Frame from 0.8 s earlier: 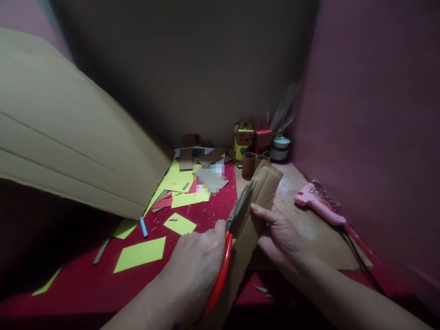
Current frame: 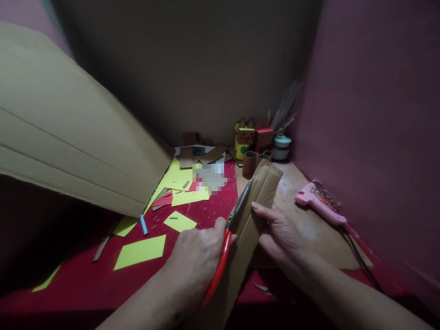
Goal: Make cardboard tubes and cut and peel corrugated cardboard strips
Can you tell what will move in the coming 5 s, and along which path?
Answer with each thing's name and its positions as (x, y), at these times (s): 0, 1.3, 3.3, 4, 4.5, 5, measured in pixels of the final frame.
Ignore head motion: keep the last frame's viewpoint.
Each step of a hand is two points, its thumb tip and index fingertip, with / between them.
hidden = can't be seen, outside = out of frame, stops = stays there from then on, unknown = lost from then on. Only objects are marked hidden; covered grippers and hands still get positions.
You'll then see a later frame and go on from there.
scissors with red and yellow handles: (228, 227) (193, 164) hidden (163, 169) (158, 168) (181, 173)
long corrugated cardboard strip: (245, 240) (230, 214) hidden (245, 212) (240, 214) (246, 183)
left hand: (231, 237)/(221, 240) (216, 173)/(207, 161) unknown
right hand: (250, 206)/(247, 194) (227, 201)/(219, 197) unknown

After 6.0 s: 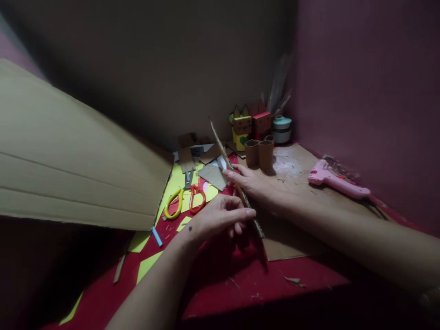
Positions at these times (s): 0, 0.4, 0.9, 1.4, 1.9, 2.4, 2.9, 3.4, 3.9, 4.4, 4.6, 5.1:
long corrugated cardboard strip: (234, 181) (229, 181) (223, 184) (225, 181) (228, 182) (231, 180) (232, 184) (233, 183) (232, 181) (235, 176) stops
left hand: (256, 212)/(248, 221) (249, 211)/(243, 219) (243, 206)/(242, 212) (246, 204)/(243, 210) (246, 207)/(244, 213) (246, 223)/(247, 230) (249, 217)/(247, 225) (245, 219)/(244, 224) (249, 212)/(244, 220) (252, 208)/(252, 219) (249, 211)/(250, 217) (245, 208)/(245, 214)
right hand: (222, 171)/(224, 171) (221, 177)/(223, 184) (239, 205)/(235, 211) (247, 209)/(249, 209) (249, 216)/(251, 220) (248, 225)/(249, 226) (240, 219)/(250, 221) (244, 224)/(252, 222) (246, 219)/(253, 216) (244, 213)/(253, 209) (245, 214)/(251, 210) (243, 214)/(247, 209)

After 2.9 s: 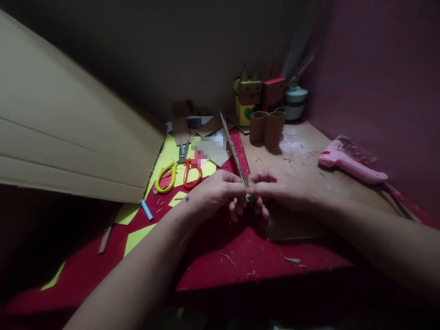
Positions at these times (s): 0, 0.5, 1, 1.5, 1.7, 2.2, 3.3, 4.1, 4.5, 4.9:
long corrugated cardboard strip: (234, 156) (236, 155) (235, 153) (240, 146) (240, 148) (239, 148) (238, 150) (232, 151) stops
left hand: (251, 195)/(249, 203) (247, 197)/(246, 202) (253, 189)/(246, 198) (257, 185)/(255, 196) (252, 188)/(253, 195) (248, 185)/(247, 191) (248, 189)/(248, 194) (247, 190)/(242, 194) stops
right hand: (242, 197)/(252, 199) (246, 201)/(255, 200) (247, 196)/(256, 194) (247, 189)/(257, 187) (247, 191)/(255, 187) (246, 190)/(250, 186) (257, 185)/(256, 190) (249, 183)/(248, 191) (250, 188)/(249, 190) (251, 191)/(252, 194)

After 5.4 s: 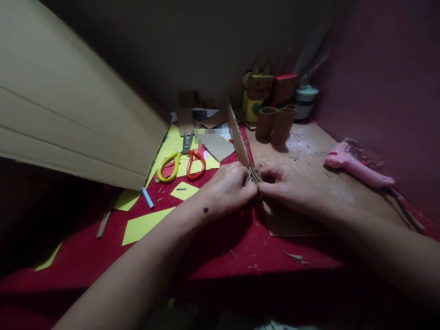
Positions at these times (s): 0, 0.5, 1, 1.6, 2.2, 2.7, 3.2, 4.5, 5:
right hand: (255, 187)/(257, 192) (252, 188)/(261, 195) (256, 186)/(265, 192) (253, 187)/(255, 193) (255, 190)/(253, 192) (255, 184)/(255, 185) (253, 184)/(255, 186) (255, 181)/(253, 181) (256, 179)/(259, 187)

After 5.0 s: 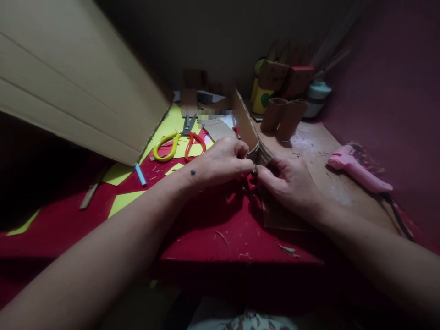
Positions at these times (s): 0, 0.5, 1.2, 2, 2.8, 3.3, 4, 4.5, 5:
left hand: (250, 168)/(250, 173) (247, 170)/(251, 174) (252, 167)/(248, 169) (252, 173)/(250, 182) (251, 175)/(247, 182) (252, 175)/(248, 179) (249, 175)/(242, 180) (247, 169)/(245, 172) (248, 170)/(248, 176)
right hand: (258, 168)/(260, 177) (257, 168)/(259, 179) (261, 162)/(262, 178) (258, 164)/(257, 176) (258, 168)/(250, 175) (258, 166)/(258, 177) (256, 171)/(254, 178) (260, 165)/(264, 177) (260, 165)/(264, 177)

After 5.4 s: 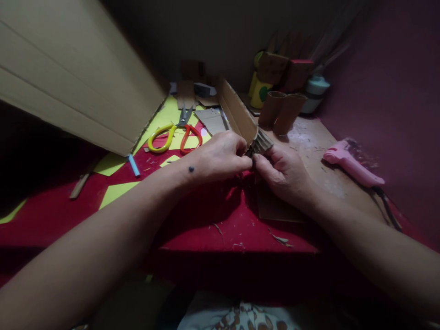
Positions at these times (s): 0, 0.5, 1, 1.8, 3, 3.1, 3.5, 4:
left hand: (246, 162)/(247, 168) (246, 160)/(251, 166) (243, 165)/(247, 164) (246, 156)/(248, 159) (249, 151)/(252, 158) unknown
right hand: (255, 157)/(258, 166) (254, 158)/(261, 167) (254, 163)/(260, 169) (257, 157)/(263, 167) (262, 154)/(255, 157) (262, 154)/(256, 157) (262, 154)/(259, 151) (260, 151)/(260, 148)

